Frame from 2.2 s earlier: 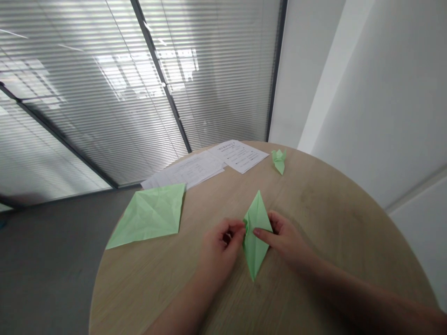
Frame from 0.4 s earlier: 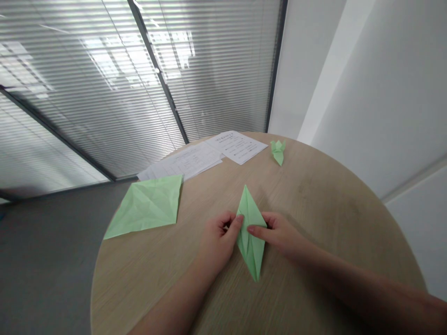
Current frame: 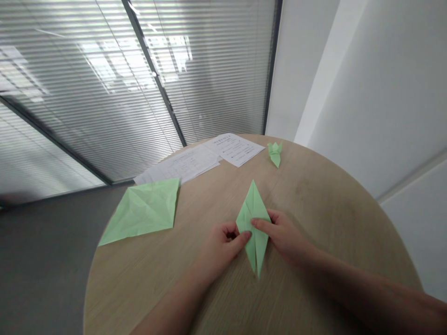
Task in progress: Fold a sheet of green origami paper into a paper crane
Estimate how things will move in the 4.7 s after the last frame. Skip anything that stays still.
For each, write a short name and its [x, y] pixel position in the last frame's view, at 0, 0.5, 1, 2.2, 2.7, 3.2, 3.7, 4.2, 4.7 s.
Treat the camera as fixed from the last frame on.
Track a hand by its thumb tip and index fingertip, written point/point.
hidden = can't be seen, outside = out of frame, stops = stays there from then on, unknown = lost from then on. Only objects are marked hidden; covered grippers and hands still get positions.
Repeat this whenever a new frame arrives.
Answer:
green origami paper being folded: [254, 224] [255, 222] [245, 232] [238, 225] [240, 226] [246, 231] [245, 229] [240, 227] [247, 225]
left hand: [251, 233]/[246, 245] [252, 234]/[242, 246] [238, 226]/[240, 229] [235, 221]/[220, 230] [239, 225]/[225, 233] [242, 227]/[235, 230] [245, 227]/[230, 221] [244, 224]/[235, 210] [241, 223]/[228, 232]
right hand: [250, 222]/[250, 225] [251, 218]/[252, 223] [244, 231]/[242, 229] [254, 223]/[252, 224] [249, 236]/[250, 227] [247, 230]/[258, 228] [248, 228]/[265, 225] [243, 234]/[245, 220] [245, 237]/[243, 231]

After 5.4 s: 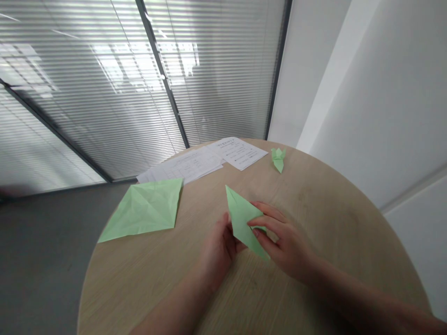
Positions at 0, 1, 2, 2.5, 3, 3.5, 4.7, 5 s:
green origami paper being folded: [246, 222] [249, 229] [245, 228] [241, 225] [241, 237] [242, 239] [255, 225] [253, 227]
left hand: [235, 214]/[249, 220] [251, 227]/[254, 225] [251, 226]/[251, 231] [247, 224]/[247, 230] [251, 227]/[244, 235] [255, 230]/[250, 234] [247, 223]/[247, 223] [245, 226]/[239, 229]
right hand: [257, 231]/[247, 228] [258, 224]/[259, 222] [255, 228]/[256, 229] [249, 232]/[247, 239] [243, 244]/[259, 257] [244, 243]/[253, 256] [254, 222]/[255, 230] [251, 228]/[254, 233]

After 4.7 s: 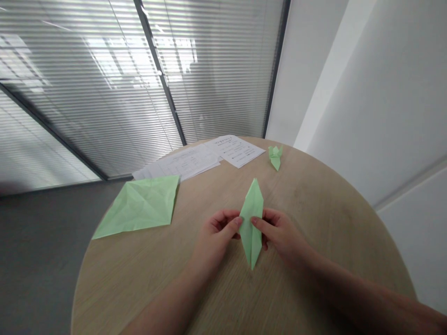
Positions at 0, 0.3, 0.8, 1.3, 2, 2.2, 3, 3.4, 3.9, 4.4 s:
green origami paper being folded: [251, 221] [249, 223] [253, 224] [248, 226] [246, 228] [248, 230] [254, 220] [251, 226] [245, 223] [244, 214]
left hand: [243, 219]/[243, 219] [242, 223]/[236, 226] [245, 224]/[243, 229] [245, 221]/[240, 236] [244, 222]/[237, 234] [243, 220]/[241, 228] [249, 227]/[244, 246] [242, 220]/[243, 227] [241, 218]/[238, 230] [243, 225]/[245, 227]
right hand: [250, 218]/[251, 226] [248, 224]/[250, 230] [248, 221]/[250, 229] [246, 225]/[246, 233] [242, 230]/[243, 240] [242, 233]/[244, 242] [250, 218]/[250, 229] [246, 224]/[245, 232] [246, 222]/[248, 231] [252, 222]/[248, 220]

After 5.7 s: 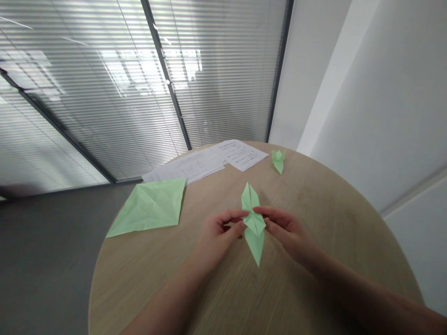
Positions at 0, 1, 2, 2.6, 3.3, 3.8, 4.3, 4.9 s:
left hand: [247, 223]/[250, 216] [245, 224]/[248, 217] [247, 223]/[243, 221] [251, 223]/[247, 227] [249, 221]/[248, 228] [256, 228]/[251, 224] [253, 227]/[254, 226] [254, 228]/[253, 227]
right hand: [261, 222]/[253, 213] [255, 227]/[250, 219] [256, 227]/[253, 213] [254, 226]/[258, 222] [255, 226]/[252, 227] [254, 230]/[258, 230] [251, 235]/[251, 230] [257, 228]/[255, 228]

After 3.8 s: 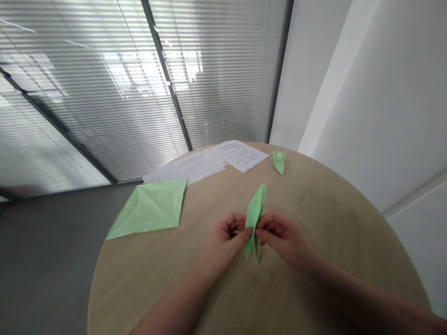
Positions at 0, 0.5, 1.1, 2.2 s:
green origami paper being folded: [254, 223] [251, 223] [251, 218] [271, 234]
left hand: [257, 230]/[252, 226] [254, 229]/[255, 227] [256, 230]/[254, 229] [247, 235]/[260, 233]

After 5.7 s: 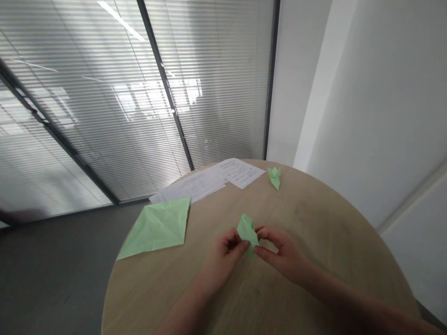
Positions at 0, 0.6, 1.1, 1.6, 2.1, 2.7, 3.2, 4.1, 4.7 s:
green origami paper being folded: [248, 233] [251, 237] [251, 238] [252, 237] [256, 243] [255, 235] [254, 234] [254, 225] [253, 225]
left hand: [250, 243]/[251, 245] [252, 237]/[247, 239] [250, 237]/[249, 243] [250, 239]/[248, 244] [247, 242]/[251, 237] [253, 240]/[252, 241] [251, 238]/[252, 245] [252, 239]/[252, 252] [244, 232]/[245, 226]
right hand: [254, 249]/[254, 247] [253, 240]/[256, 238] [253, 243]/[251, 242] [254, 241]/[259, 252] [262, 241]/[253, 237] [259, 237]/[268, 235] [253, 238]/[258, 249] stops

